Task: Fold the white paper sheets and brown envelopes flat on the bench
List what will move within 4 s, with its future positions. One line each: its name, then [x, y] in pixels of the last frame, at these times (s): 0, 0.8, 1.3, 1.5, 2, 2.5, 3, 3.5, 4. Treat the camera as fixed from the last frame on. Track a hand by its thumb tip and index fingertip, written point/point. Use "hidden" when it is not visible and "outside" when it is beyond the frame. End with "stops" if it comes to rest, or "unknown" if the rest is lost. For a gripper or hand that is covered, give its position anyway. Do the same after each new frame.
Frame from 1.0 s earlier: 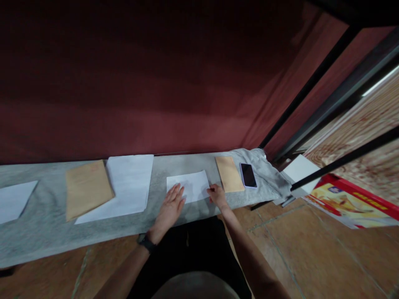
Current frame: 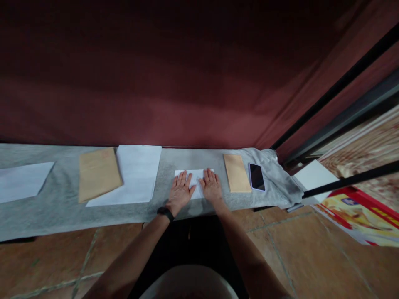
left hand: [194, 187]/[191, 175] [191, 190]/[187, 178] [200, 184]/[197, 172] [199, 182]/[196, 171] [188, 184]/[184, 173] [189, 184]/[184, 173] [189, 185]/[184, 173] [193, 192]/[194, 180] [193, 213]/[195, 197]
right hand: [201, 180]/[205, 171] [203, 193]/[208, 181] [205, 193]/[210, 182] [205, 193]/[210, 182] [200, 186]/[203, 177] [198, 178]/[201, 169] [198, 186]/[201, 176] [202, 194]/[206, 183] [203, 195]/[207, 184]

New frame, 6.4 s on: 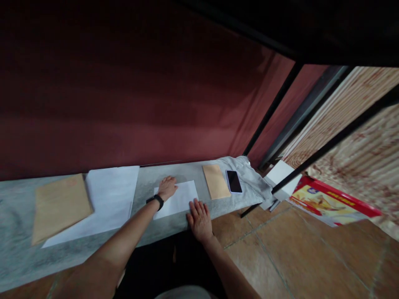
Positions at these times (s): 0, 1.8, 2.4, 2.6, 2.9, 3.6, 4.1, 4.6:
right hand: [189, 216]/[191, 203] [189, 215]/[182, 210] [189, 217]/[182, 210] [189, 218]/[181, 210] [189, 218]/[181, 209] [189, 215]/[182, 211] [190, 214]/[186, 212] [189, 199]/[188, 201]

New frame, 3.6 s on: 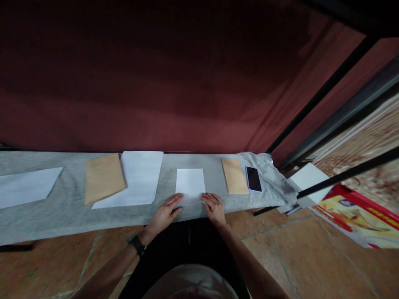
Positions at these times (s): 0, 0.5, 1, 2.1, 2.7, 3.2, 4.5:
left hand: [181, 210]/[184, 198] [177, 202]/[179, 202] [178, 189]/[179, 192] [179, 184]/[178, 186] [181, 185]/[181, 180] [195, 190]/[191, 180] [196, 187]/[195, 178]
right hand: [206, 203]/[200, 198] [207, 202]/[203, 200] [206, 188]/[205, 190] [197, 189]/[197, 181] [195, 191]/[195, 182] [200, 189]/[199, 180] [205, 197]/[201, 189]

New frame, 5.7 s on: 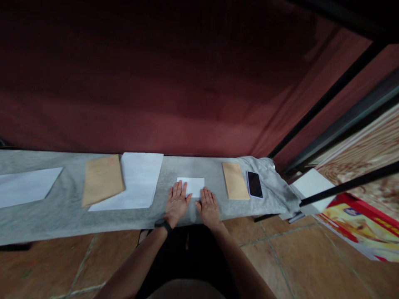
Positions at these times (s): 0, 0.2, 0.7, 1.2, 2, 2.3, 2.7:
left hand: [190, 195]/[185, 183] [191, 197]/[188, 186] [197, 212]/[197, 196] [195, 211]/[196, 195] [184, 215]/[181, 198] [199, 204]/[199, 192] [198, 191]/[198, 181]

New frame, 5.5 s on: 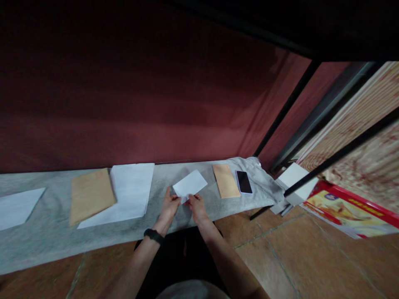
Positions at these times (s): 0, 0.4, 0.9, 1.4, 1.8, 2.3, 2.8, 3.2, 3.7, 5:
folded white paper sheet: [190, 186] [184, 194] stops
right hand: [190, 193]/[186, 194] [197, 200]/[197, 191] [189, 208]/[190, 196] [190, 208]/[193, 197] [188, 200]/[189, 192] [189, 196]/[191, 186] [189, 196]/[191, 186] [189, 195]/[191, 185] [190, 199]/[191, 189] [182, 196]/[184, 186]

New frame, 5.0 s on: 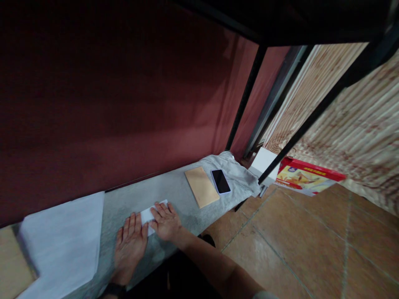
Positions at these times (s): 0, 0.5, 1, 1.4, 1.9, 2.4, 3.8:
left hand: [143, 230]/[140, 216] [147, 226]/[143, 213] [149, 225]/[144, 213] [148, 225]/[141, 213] [146, 225]/[135, 216] [158, 229]/[152, 216] unknown
right hand: [150, 224]/[152, 209] [155, 220]/[158, 204] [155, 219]/[158, 204] [158, 214]/[161, 201] [161, 214]/[164, 201] [162, 214]/[164, 202] [167, 229]/[166, 214]

